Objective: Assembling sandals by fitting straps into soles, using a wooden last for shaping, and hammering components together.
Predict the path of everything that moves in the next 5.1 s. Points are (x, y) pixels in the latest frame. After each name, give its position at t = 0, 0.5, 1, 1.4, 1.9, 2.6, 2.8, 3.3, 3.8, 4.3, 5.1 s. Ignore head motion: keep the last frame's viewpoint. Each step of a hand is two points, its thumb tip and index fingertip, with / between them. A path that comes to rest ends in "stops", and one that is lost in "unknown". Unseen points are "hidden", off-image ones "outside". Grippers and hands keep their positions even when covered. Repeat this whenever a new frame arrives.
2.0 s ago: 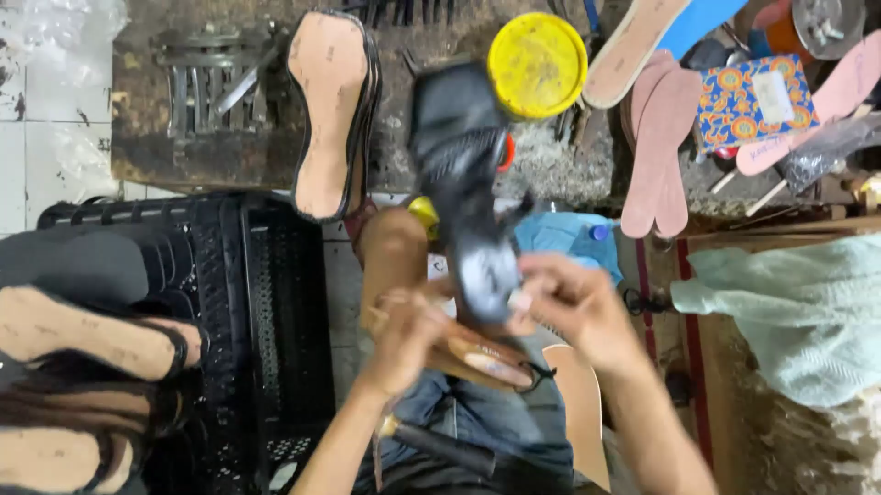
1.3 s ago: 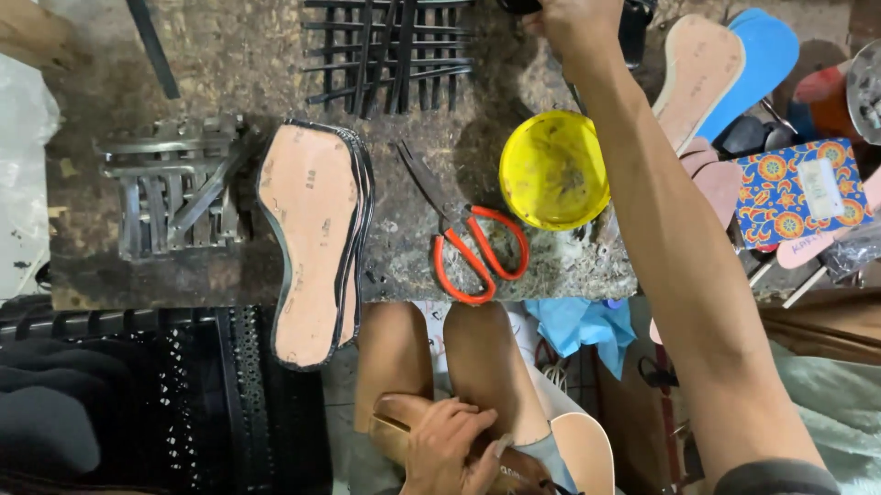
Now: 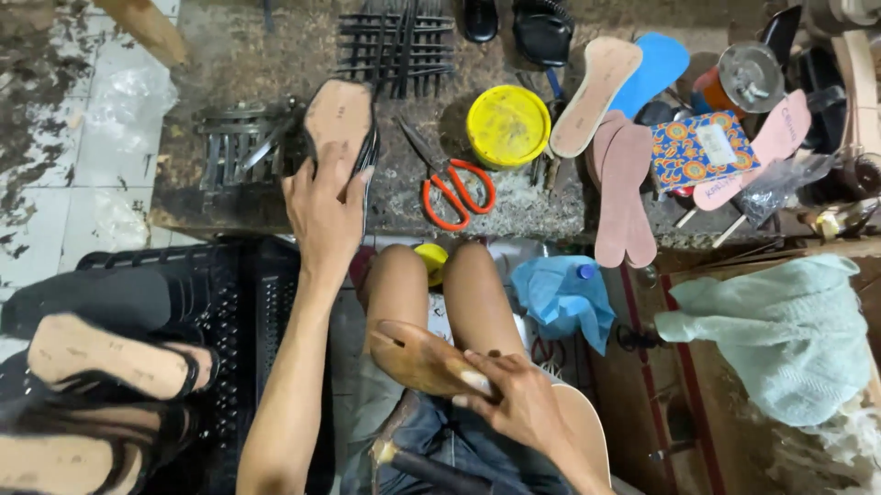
wooden shoe last: (431, 362) (433, 362) (406, 384) (374, 364) (373, 360) (367, 356) (362, 354) (363, 352) (368, 355) (369, 346) (409, 382)
tan insole with black trim: (336, 144) (407, 360) (385, 382) hidden hidden (345, 388) (339, 385) (342, 379) hidden hidden (389, 392)
left hand: (366, 170)/(339, 144) (420, 382)/(413, 336) (401, 404)/(418, 354) (353, 370)/(396, 330) (348, 350)/(389, 328) (346, 349)/(331, 321) (352, 358)/(321, 330) (335, 347)/(327, 316) (337, 344)/(358, 318) (334, 321)/(350, 315) (393, 385)/(433, 362)
right hand: (457, 401)/(468, 352) (451, 421)/(477, 378) (420, 472)/(452, 429) (481, 479)/(455, 414) (459, 467)/(475, 435) (472, 407)/(460, 407) (457, 407)/(472, 409) (461, 442)/(481, 426) (454, 459)/(476, 449) (436, 452)/(422, 427) (430, 487)/(461, 410)

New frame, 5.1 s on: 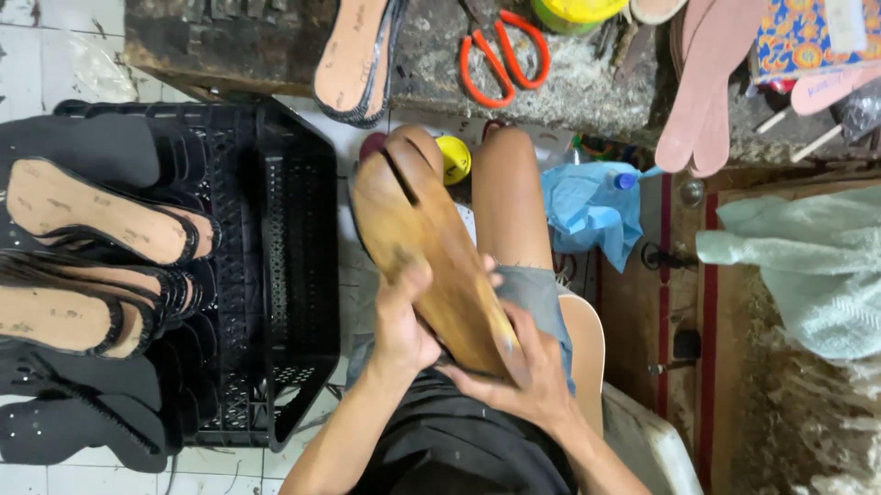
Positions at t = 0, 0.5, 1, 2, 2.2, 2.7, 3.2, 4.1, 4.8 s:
wooden shoe last: (438, 268) (454, 308) (430, 322) (435, 316) (436, 293) (433, 251) (447, 305) (487, 410) (486, 421)
tan insole with black trim: (413, 278) (429, 306) (410, 312) (423, 297) (424, 281) (424, 240) (444, 264) (491, 319) (488, 340)
short black strap: hidden hidden hidden hidden hidden outside (528, 34) (485, 377) (495, 402)
left hand: (424, 267)/(468, 249) (436, 294)/(459, 227) (416, 292)/(457, 251) (449, 289)/(423, 285) (443, 257)/(407, 260) (445, 233)/(436, 234) (452, 270)/(415, 249) (479, 347)/(496, 323) (466, 411)/(472, 356)
right hand: (449, 374)/(489, 304) (449, 390)/(496, 337) (491, 467)/(472, 359) (467, 44)/(468, 64) outside outside (508, 1)/(520, 9) (536, 370)/(536, 381) (544, 385)/(543, 378)

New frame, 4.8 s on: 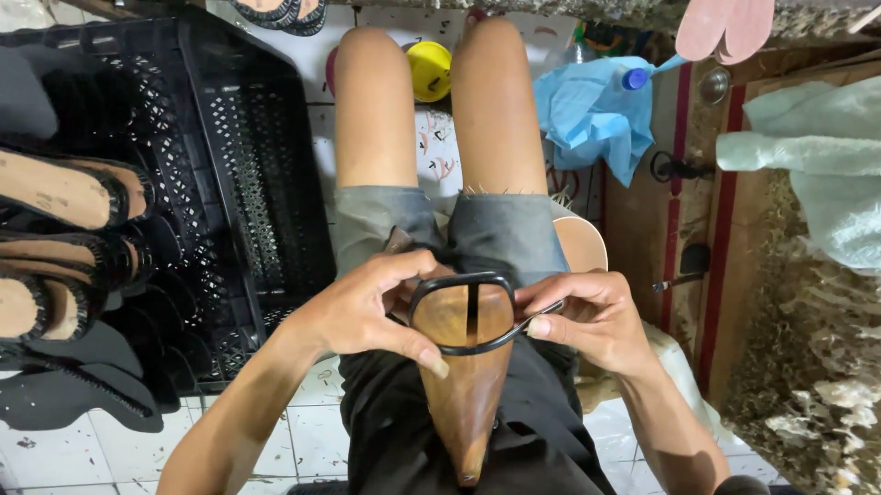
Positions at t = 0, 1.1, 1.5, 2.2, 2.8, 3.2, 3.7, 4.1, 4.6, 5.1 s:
wooden shoe last: (465, 371) (464, 400) (463, 397) (486, 409) (468, 393) (490, 384) (482, 382) (491, 384) (491, 382) (494, 390)
tan insole with black trim: (464, 282) (451, 335) (451, 332) (480, 352) (461, 325) (484, 299) (477, 303) (493, 313) (497, 309) (493, 318)
short black strap: (475, 349) (466, 393) (465, 392) (490, 412) (468, 390) (498, 357) (489, 353) (503, 357) (503, 355) (487, 369)
left hand: (442, 363)/(448, 300) (411, 400)/(427, 328) (420, 396)/(430, 327) (459, 410)/(485, 343) (452, 409)/(452, 335) (486, 376)/(424, 316) (452, 360)/(441, 365) (454, 347)/(455, 334) (460, 325)/(461, 319) (459, 340)/(456, 322)
right hand: (530, 326)/(530, 318) (522, 356)/(515, 345) (522, 347)/(512, 340) (532, 359)/(489, 345) (507, 388)/(484, 344) (500, 336)/(496, 283) (514, 332)/(510, 288) (535, 343)/(530, 290) (531, 341)/(525, 290) (507, 356)/(502, 300)

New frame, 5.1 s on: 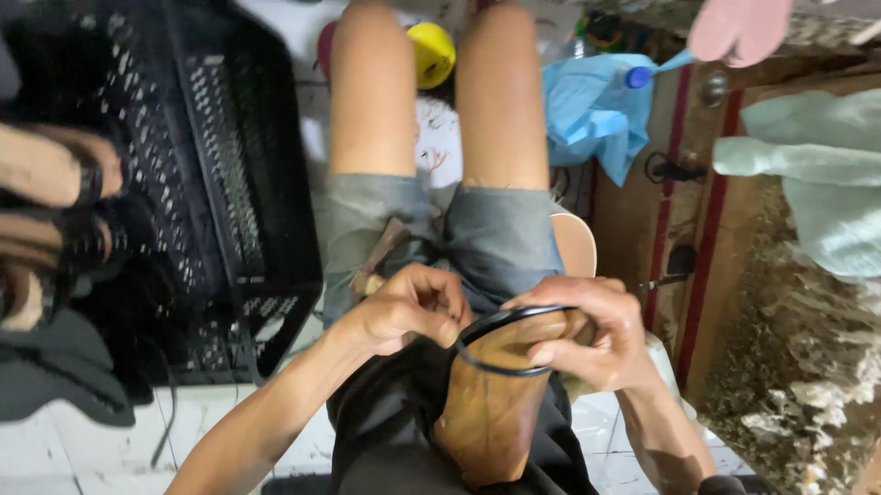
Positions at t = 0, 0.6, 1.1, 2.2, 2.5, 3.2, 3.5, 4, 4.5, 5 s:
wooden shoe last: (502, 392) (495, 409) (519, 366) (439, 140) (455, 135) (500, 153) (503, 161) (499, 164) (504, 158) (474, 162)
tan insole with black trim: (502, 318) (484, 347) (508, 281) hidden hidden hidden hidden hidden (542, 132) (520, 118)
short black strap: (496, 370) (469, 397) (504, 339) (364, 118) (378, 106) (445, 110) (450, 114) (461, 119) (470, 103) (423, 105)
left hand: (463, 338)/(459, 319) (458, 366)/(515, 367) (506, 356)/(546, 281) (475, 141)/(458, 117) (486, 154)/(465, 117) (520, 167)/(501, 130) (519, 174)/(500, 135) (515, 174)/(497, 140) (538, 172)/(513, 136) (528, 157)/(497, 143)
right hand: (523, 359)/(517, 300) (519, 398)/(503, 337) (532, 318)/(521, 261) (467, 179)/(498, 124) (474, 174)/(512, 118) (512, 180)/(551, 141) (533, 192)/(557, 143) (586, 181)/(584, 181) (554, 212)/(551, 224) (535, 205)/(565, 197)

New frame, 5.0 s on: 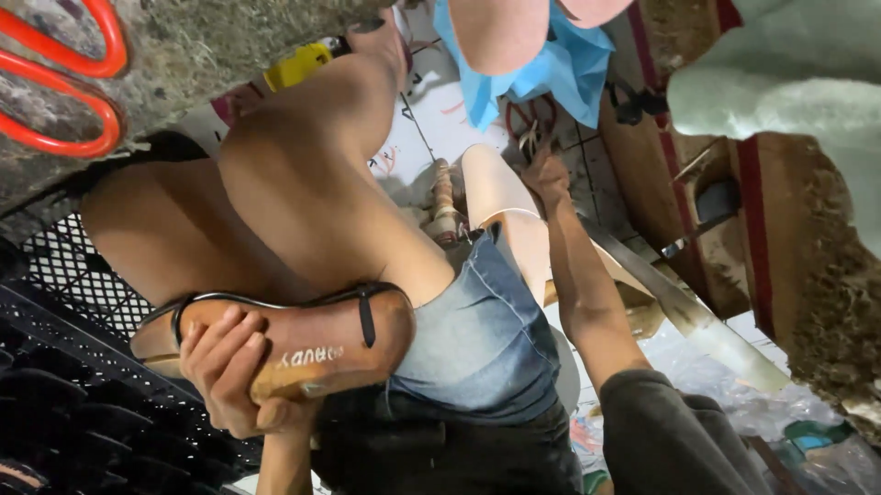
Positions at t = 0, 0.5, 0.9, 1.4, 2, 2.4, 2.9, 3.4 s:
wooden shoe last: (278, 344) (270, 354) (254, 360) outside outside outside (161, 418) (111, 477)
tan insole with black trim: (275, 302) (252, 314) (225, 340) hidden hidden hidden hidden hidden
short black strap: (179, 323) (173, 334) (157, 345) outside outside outside (125, 418) (107, 463)
gray insole bundled with cream straps: (534, 144) (522, 157) (504, 170) outside outside outside outside outside
left hand: (260, 414)/(266, 345) (246, 427)/(254, 352) (235, 412)/(247, 354) outside/(158, 411) outside outside outside (25, 429)/outside
right hand: (514, 159)/(545, 137) (515, 167)/(532, 133) (506, 198)/(502, 146) outside outside (121, 490)/(106, 429) (232, 430)/(185, 386) (161, 485)/(140, 429)

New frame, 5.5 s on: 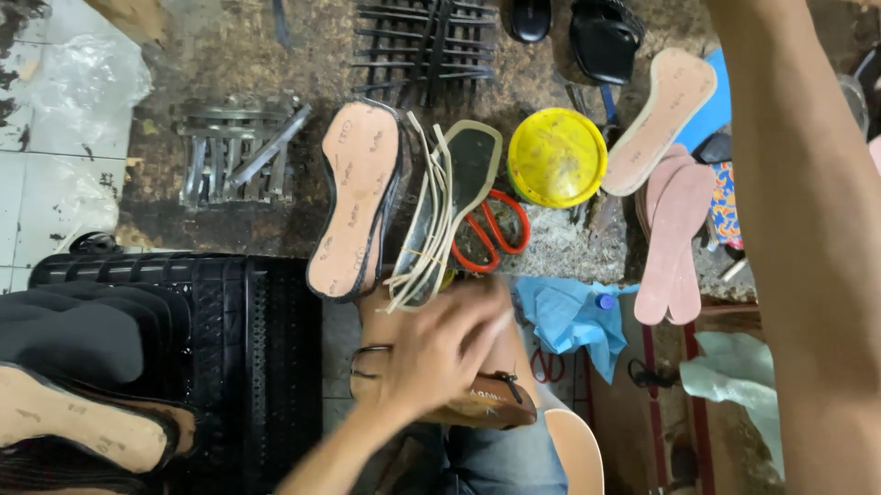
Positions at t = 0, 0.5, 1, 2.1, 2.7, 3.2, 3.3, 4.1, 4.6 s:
wooden shoe last: (447, 392) (447, 392) (447, 392) (485, 438) (466, 394) (470, 397) (469, 400) (468, 400) (463, 452)
tan insole with black trim: hidden hidden hidden (498, 415) (471, 366) (474, 377) (474, 379) (475, 382) (467, 402)
short black strap: (379, 352) (379, 352) (379, 352) (528, 443) (514, 375) (521, 393) (520, 396) (519, 399) (504, 394)
long black strap: hidden hidden (621, 259) outside (488, 439) (459, 422) (459, 423) (467, 435) (489, 492)
left hand: (497, 323)/(504, 304) (598, 83)/(588, 41) unknown

